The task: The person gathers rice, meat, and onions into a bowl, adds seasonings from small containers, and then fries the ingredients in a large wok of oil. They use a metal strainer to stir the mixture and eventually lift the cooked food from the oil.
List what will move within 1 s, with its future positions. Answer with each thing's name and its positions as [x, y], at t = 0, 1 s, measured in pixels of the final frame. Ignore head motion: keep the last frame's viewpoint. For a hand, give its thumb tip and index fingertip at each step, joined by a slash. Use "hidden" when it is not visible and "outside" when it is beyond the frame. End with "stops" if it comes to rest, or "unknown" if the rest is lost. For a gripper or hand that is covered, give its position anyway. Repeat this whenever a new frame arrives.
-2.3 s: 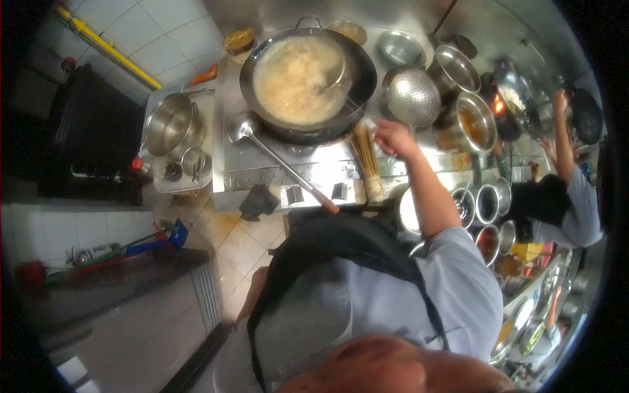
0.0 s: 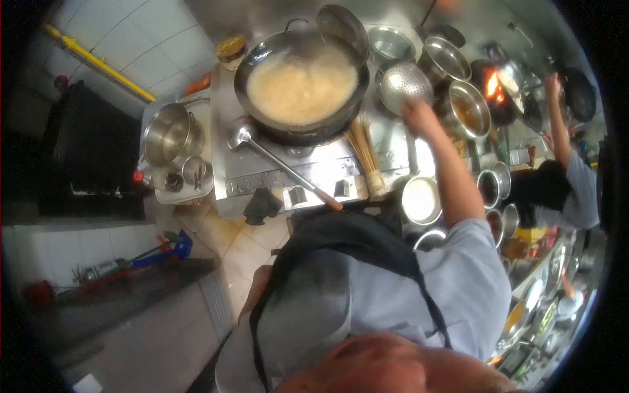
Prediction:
wire mesh strainer: [343, 34] [322, 69]
right hand: [403, 106]/[401, 96] [385, 139]/[382, 140]

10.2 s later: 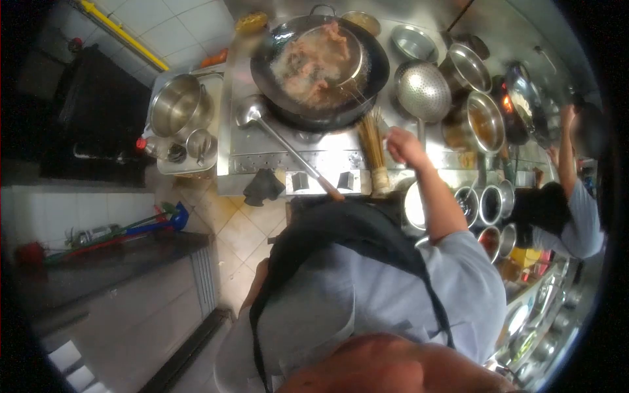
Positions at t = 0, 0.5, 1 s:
wire mesh strainer: [332, 56] [337, 49] [359, 22]
right hand: [389, 130]/[391, 139] [405, 123]/[407, 127] [422, 104]/[427, 104]

